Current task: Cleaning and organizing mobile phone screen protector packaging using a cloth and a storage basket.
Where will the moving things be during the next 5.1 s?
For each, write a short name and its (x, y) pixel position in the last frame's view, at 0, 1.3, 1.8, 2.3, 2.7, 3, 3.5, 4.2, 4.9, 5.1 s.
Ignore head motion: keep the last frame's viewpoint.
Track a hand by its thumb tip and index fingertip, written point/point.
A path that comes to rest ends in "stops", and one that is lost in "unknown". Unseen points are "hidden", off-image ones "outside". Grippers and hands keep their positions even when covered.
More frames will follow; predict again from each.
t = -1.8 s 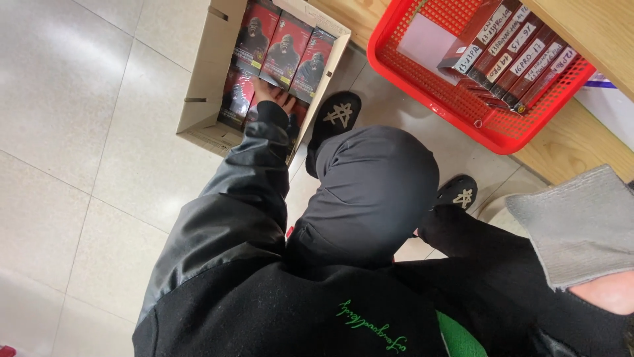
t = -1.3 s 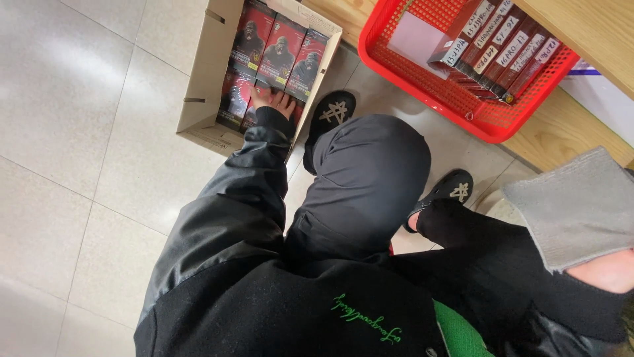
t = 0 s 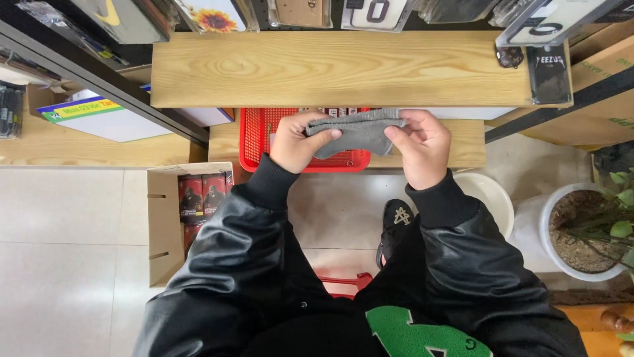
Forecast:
gray cleaning cloth: (357, 132) (354, 159) (335, 180) (336, 191) (402, 126) (415, 123) (406, 120) (409, 134) (388, 156) (365, 168)
red screen protector pack with roaring ape print: (323, 112) (323, 112) (323, 112) (323, 112) (323, 112) (323, 112) (296, 122) (347, 149) (320, 173) (346, 215)
left hand: (341, 132)/(337, 125) (351, 159)/(348, 146) (347, 167)/(342, 159) (361, 167)/(358, 157) (309, 126)/(305, 123) (306, 133)/(289, 123) (302, 130)/(293, 125) (349, 185)/(344, 160) (321, 200)/(320, 152) (358, 229)/(343, 166)
right hand: (389, 128)/(399, 117) (362, 151)/(369, 124) (358, 178)/(356, 165) (364, 185)/(354, 184) (430, 108)/(404, 97) (451, 106)/(430, 93) (433, 96)/(418, 90) (420, 111)/(425, 115) (395, 175)/(410, 153) (339, 215)/(341, 159)

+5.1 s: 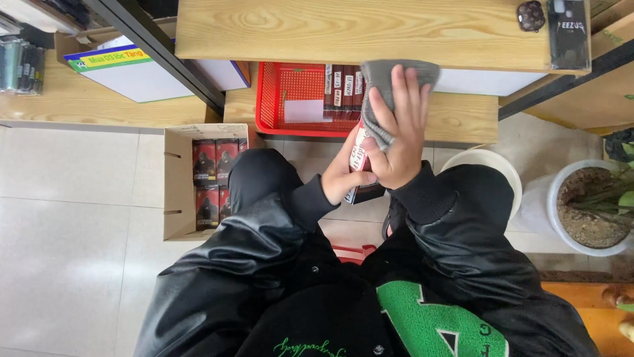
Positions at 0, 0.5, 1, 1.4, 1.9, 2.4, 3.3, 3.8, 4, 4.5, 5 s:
gray cleaning cloth: (394, 94) (341, 149) (334, 156) (381, 91) (389, 51) (352, 76) (370, 64) (350, 90) (332, 104) (381, 43) (333, 113)
red screen protector pack with roaring ape print: (367, 159) (341, 94) (323, 52) (366, 84) outside outside outside outside outside outside outside
left hand: (377, 174)/(365, 114) (311, 127)/(334, 110) (307, 120)/(310, 91) (346, 154)/(353, 119) (344, 69)/(361, 40) (321, 44)/(327, 22) (338, 74)/(344, 48) (324, 60)/(330, 38) (290, 51)/(304, 31) (359, 94)/(370, 65) (291, 46)/(325, 30)
right hand: (366, 143)/(371, 87) (318, 201)/(311, 158) (316, 200)/(308, 162) (368, 138)/(371, 84) (365, 111)/(364, 59) (338, 127)/(329, 82) (359, 115)/(356, 66) (338, 145)/(322, 104) (336, 152)/(309, 123) (372, 96)/(379, 30) (318, 161)/(307, 121)

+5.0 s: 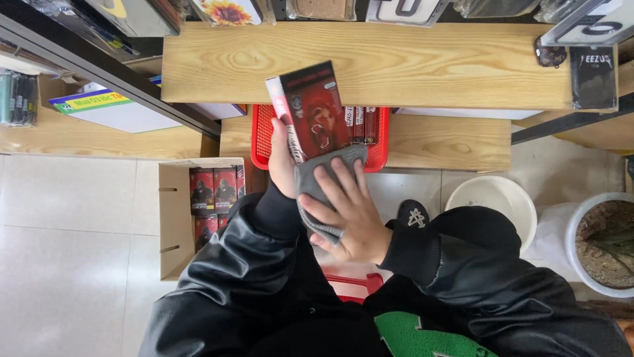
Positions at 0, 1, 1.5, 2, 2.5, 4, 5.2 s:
gray cleaning cloth: (327, 186) (414, 169) (411, 186) (415, 133) (409, 151) (338, 185) (387, 139)
red screen protector pack with roaring ape print: (312, 119) (379, 195) (374, 199) (365, 160) (374, 188) (297, 118) (347, 152)
left hand: (277, 118)/(316, 96) (369, 219)/(387, 163) (375, 208)/(393, 161) (341, 183)/(364, 126) (369, 194)/(381, 149) (260, 100)/(281, 94) (317, 135)/(332, 105)
right hand: (311, 239)/(297, 200) (429, 208)/(389, 160) (413, 232)/(385, 177) (439, 104)/(405, 87) (429, 172)/(385, 130) (340, 233)/(326, 180) (375, 169)/(381, 111)

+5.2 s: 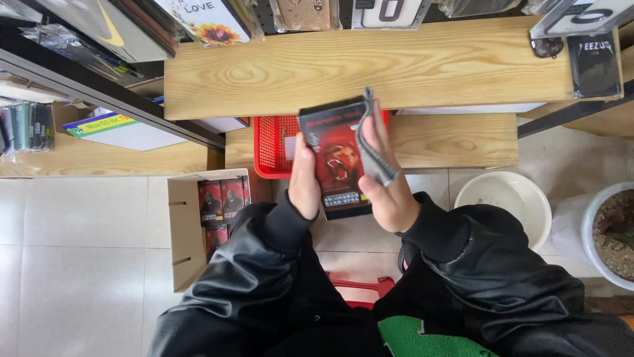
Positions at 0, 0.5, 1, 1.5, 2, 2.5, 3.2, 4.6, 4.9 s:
gray cleaning cloth: (374, 144) (345, 175) (388, 120) (341, 178) (397, 139) (357, 178) (359, 178) (375, 153) (340, 191)
red screen protector pack with roaring ape print: (339, 159) (301, 139) (359, 174) (280, 135) (361, 156) (290, 135) (309, 141) (339, 156) (264, 126)
left hand: (308, 144)/(321, 113) (263, 119)/(281, 105) (329, 167)/(344, 146) (241, 134)/(261, 112) (349, 176)/(340, 143) (252, 140)/(265, 119) (269, 134)/(293, 124) (297, 140)/(317, 122) (218, 119)/(245, 96)
right hand: (364, 173)/(366, 117) (337, 207)/(333, 157) (383, 169)/(384, 103) (341, 207)/(332, 157) (430, 117)/(391, 88) (349, 153)/(332, 130) (353, 168)/(348, 133) (369, 166)/(370, 112) (347, 190)/(334, 147)

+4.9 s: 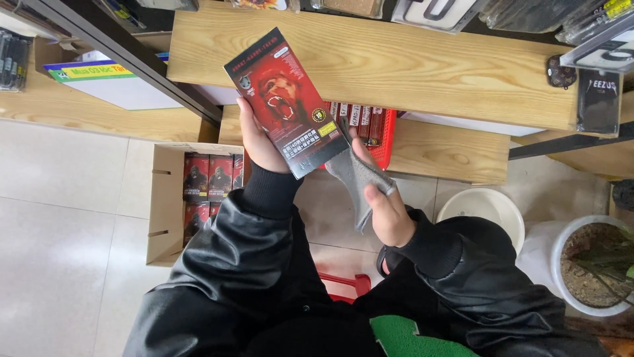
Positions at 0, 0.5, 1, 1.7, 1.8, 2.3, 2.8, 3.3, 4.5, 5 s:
gray cleaning cloth: (358, 184) (353, 169) (399, 132) (392, 132) (364, 150) (381, 135) (327, 200) (375, 148) (393, 164) (387, 144)
red screen protector pack with roaring ape print: (286, 104) (307, 113) (370, 182) (367, 187) (354, 173) (358, 180) (305, 114) (355, 177) (315, 121) (355, 152)
left hand: (240, 88)/(271, 69) (276, 95)/(308, 79) (359, 158)/(376, 126) (359, 142)/(360, 114) (342, 130)/(341, 103) (359, 141)/(348, 100) (278, 96)/(268, 74) (360, 150)/(340, 109) (299, 105)/(267, 71) (358, 142)/(327, 95)
right hand: (367, 184)/(358, 138) (350, 224)/(324, 178) (390, 174)/(400, 115) (386, 183)/(372, 125) (358, 208)/(343, 158) (382, 177)/(367, 129) (329, 250)/(311, 204) (369, 179)/(379, 124) (422, 137)/(399, 119) (372, 181)/(385, 127)

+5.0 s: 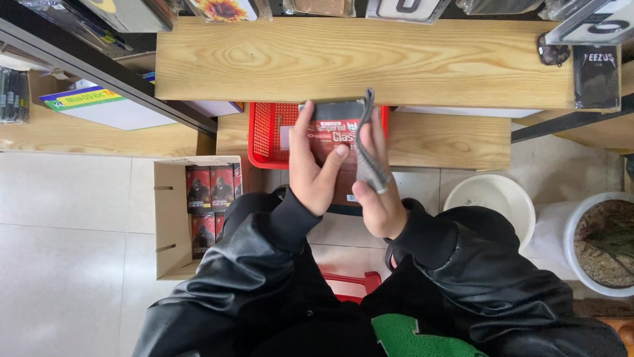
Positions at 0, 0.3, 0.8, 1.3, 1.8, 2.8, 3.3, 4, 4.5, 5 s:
gray cleaning cloth: (369, 144) (337, 179) (370, 143) (340, 169) (351, 179) (369, 140) (375, 138) (351, 165) (335, 179) (393, 133)
red screen protector pack with roaring ape print: (339, 154) (289, 123) (343, 162) (299, 125) (277, 110) (359, 199) (356, 189) (343, 159) (329, 139) (352, 181)
left hand: (341, 144)/(305, 100) (272, 113)/(228, 84) (348, 154)/(307, 105) (290, 113)/(248, 81) (240, 108)/(258, 90) (347, 159)/(355, 133) (352, 163)/(354, 127) (321, 138)/(334, 113) (302, 119)/(339, 120) (336, 160)/(348, 124)
right hand: (357, 183)/(365, 126) (331, 214)/(326, 164) (363, 175)/(358, 121) (336, 200)/(328, 151) (362, 181)/(342, 142) (351, 182)/(354, 125) (367, 167)/(372, 113) (327, 217)/(316, 172) (318, 223)/(302, 182) (394, 135)/(393, 86)

